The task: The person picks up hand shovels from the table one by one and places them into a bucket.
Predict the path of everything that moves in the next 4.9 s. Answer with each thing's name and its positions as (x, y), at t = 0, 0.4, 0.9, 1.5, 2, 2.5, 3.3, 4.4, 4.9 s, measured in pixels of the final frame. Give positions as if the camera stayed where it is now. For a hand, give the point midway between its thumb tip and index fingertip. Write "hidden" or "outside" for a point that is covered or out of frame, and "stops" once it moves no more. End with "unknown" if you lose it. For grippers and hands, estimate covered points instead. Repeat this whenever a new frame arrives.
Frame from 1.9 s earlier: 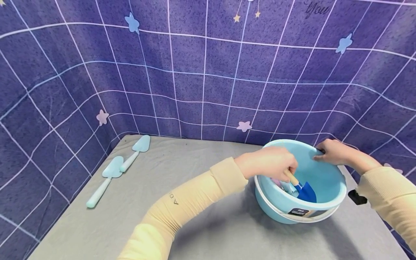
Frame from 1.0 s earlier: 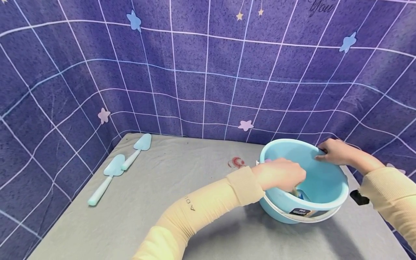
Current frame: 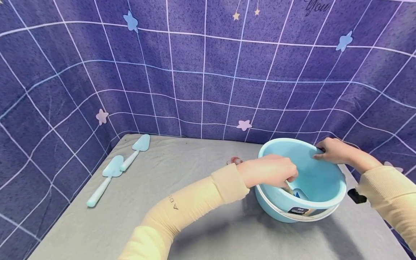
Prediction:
left hand: (283, 188) (277, 182) (258, 163) (223, 149) (183, 150) (141, 158) (107, 179) (99, 183) (96, 179)

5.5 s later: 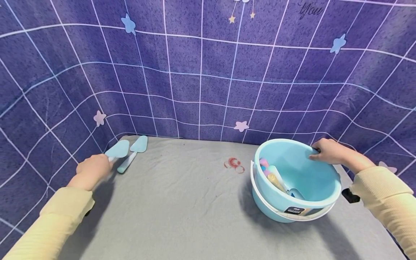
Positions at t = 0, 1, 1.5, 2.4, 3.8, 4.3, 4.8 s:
light blue hand shovel: (109, 158) (136, 134) (158, 124) (207, 126) (273, 154) (287, 168) (288, 178)
left hand: (104, 165) (130, 140) (149, 131) (193, 128) (263, 150) (279, 164) (283, 173)

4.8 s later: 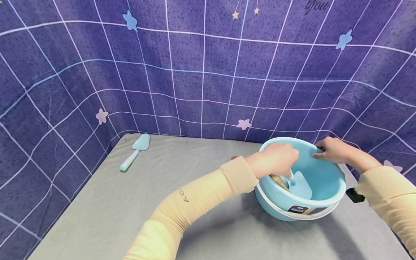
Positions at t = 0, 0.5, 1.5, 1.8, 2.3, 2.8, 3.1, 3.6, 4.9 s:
light blue hand shovel: (292, 177) (296, 181) (296, 185) (296, 187) (289, 185) stops
left hand: (287, 172) (291, 178) (292, 180) (290, 179) (275, 163) (241, 144) (218, 139) (189, 136) (130, 153)

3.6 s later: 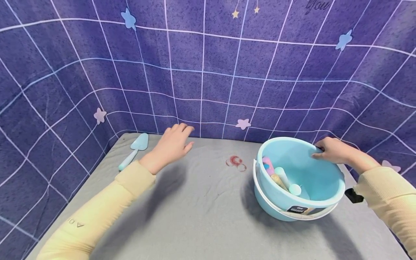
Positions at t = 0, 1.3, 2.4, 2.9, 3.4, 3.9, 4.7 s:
light blue hand shovel: (135, 152) (135, 152) (135, 152) (133, 152) (134, 152) (145, 144) (159, 132)
left hand: (188, 136) (129, 153) (126, 159) (127, 156) (128, 155) (137, 148) (150, 136)

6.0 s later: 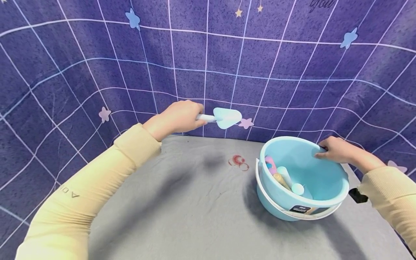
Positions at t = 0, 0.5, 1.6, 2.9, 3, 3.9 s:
light blue hand shovel: (212, 118) (236, 124) (276, 151) (287, 165) (287, 166) (284, 166)
left hand: (198, 121) (221, 125) (264, 147) (277, 159) (277, 159) (275, 162)

